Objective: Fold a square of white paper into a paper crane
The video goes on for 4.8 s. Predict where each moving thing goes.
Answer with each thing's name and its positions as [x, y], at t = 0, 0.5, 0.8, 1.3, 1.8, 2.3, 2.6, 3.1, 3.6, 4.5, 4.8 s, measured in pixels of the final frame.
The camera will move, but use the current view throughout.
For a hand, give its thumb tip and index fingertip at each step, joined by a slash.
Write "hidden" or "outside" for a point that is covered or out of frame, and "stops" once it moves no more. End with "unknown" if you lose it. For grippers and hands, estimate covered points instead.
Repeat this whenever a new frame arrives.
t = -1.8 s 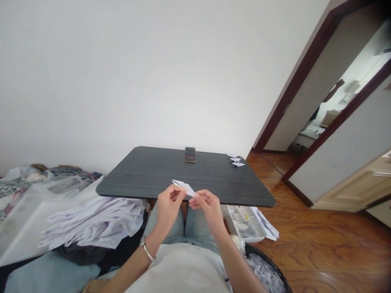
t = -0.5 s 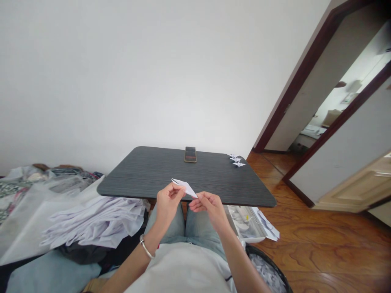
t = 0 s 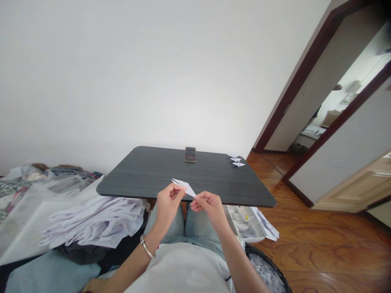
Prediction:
left hand: [186, 189]/[184, 191] [190, 197]/[190, 191] [187, 193]/[186, 196] [188, 193]/[186, 197] [189, 195]/[189, 190] [189, 194]/[188, 189] [191, 197]/[188, 190] [190, 195]/[189, 184] [190, 198]/[189, 184] [187, 195]/[182, 180] [186, 193]/[182, 179]

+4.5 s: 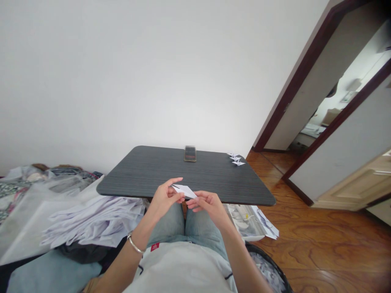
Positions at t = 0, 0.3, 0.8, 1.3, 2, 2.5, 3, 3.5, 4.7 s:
partly folded white origami paper: [186, 191] [186, 191] [188, 192] [189, 194] [189, 196] [188, 195] [189, 194] [189, 198] [190, 199]
left hand: [186, 194]/[182, 179] [185, 193]/[182, 178] [181, 187]/[183, 179] [190, 196]/[189, 192] [190, 195]/[187, 195] [189, 195]/[186, 194] [189, 194]/[187, 194] [191, 197]/[191, 195] [192, 198]/[191, 201]
right hand: [194, 198]/[189, 195] [195, 197]/[190, 196] [198, 197]/[192, 194] [193, 197]/[194, 195] [197, 196]/[196, 196] [199, 193]/[198, 198] [202, 190]/[199, 195] [196, 197]/[196, 196] [199, 195]/[201, 197]

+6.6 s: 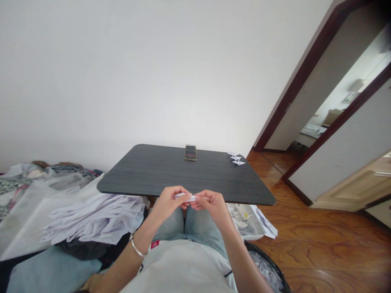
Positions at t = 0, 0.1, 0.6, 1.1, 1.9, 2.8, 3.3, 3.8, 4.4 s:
right hand: [195, 197]/[192, 198] [195, 197]/[192, 199] [198, 195]/[196, 200] [198, 195]/[198, 195] [200, 192]/[199, 193] [202, 191]/[200, 192] [197, 193]/[195, 198] stops

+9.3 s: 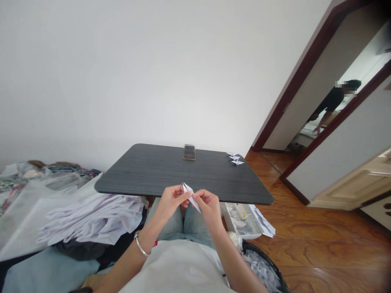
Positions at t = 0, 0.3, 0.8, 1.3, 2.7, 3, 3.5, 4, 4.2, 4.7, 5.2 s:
partly folded white origami paper: [191, 196] [189, 196] [187, 196] [186, 194] [192, 194] [191, 199] [190, 204] [193, 203] [196, 202] [196, 199] [192, 192]
left hand: [195, 194]/[193, 196] [193, 191]/[193, 197] [187, 185]/[187, 198] [190, 187]/[186, 196] [190, 190]/[188, 196] [196, 196]/[193, 201] [198, 197]/[194, 202] [196, 198]/[194, 201] [195, 202]/[198, 200] [196, 198]/[197, 195] [191, 192]/[189, 192]
right hand: [193, 194]/[193, 201] [191, 194]/[191, 201] [188, 198]/[190, 205] [191, 196]/[193, 202] [206, 187]/[204, 193] [199, 191]/[198, 195] [198, 191]/[198, 197] [201, 189]/[201, 196] [204, 187]/[204, 194] [206, 186]/[205, 192] [193, 195]/[194, 197]

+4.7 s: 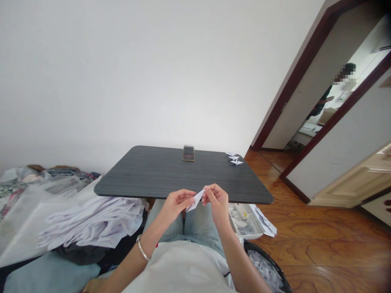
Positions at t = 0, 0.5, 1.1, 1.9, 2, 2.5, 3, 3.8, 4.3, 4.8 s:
partly folded white origami paper: [195, 200] [192, 193] [192, 195] stops
left hand: [196, 199]/[197, 196] [191, 193]/[188, 193] [192, 194]/[190, 197] [193, 196]/[193, 195] [193, 197]/[193, 195] [192, 195]/[191, 194] [191, 193]/[193, 196] [192, 195]/[192, 191] [193, 198]/[193, 196] [192, 198]/[192, 199]
right hand: [205, 186]/[205, 192] [193, 196]/[193, 198] [193, 196]/[194, 200] [193, 195]/[195, 200] [193, 195]/[195, 199] [194, 195]/[196, 196] [194, 194]/[195, 199] [193, 196]/[194, 195] [193, 197]/[194, 196] [194, 197]/[195, 199]

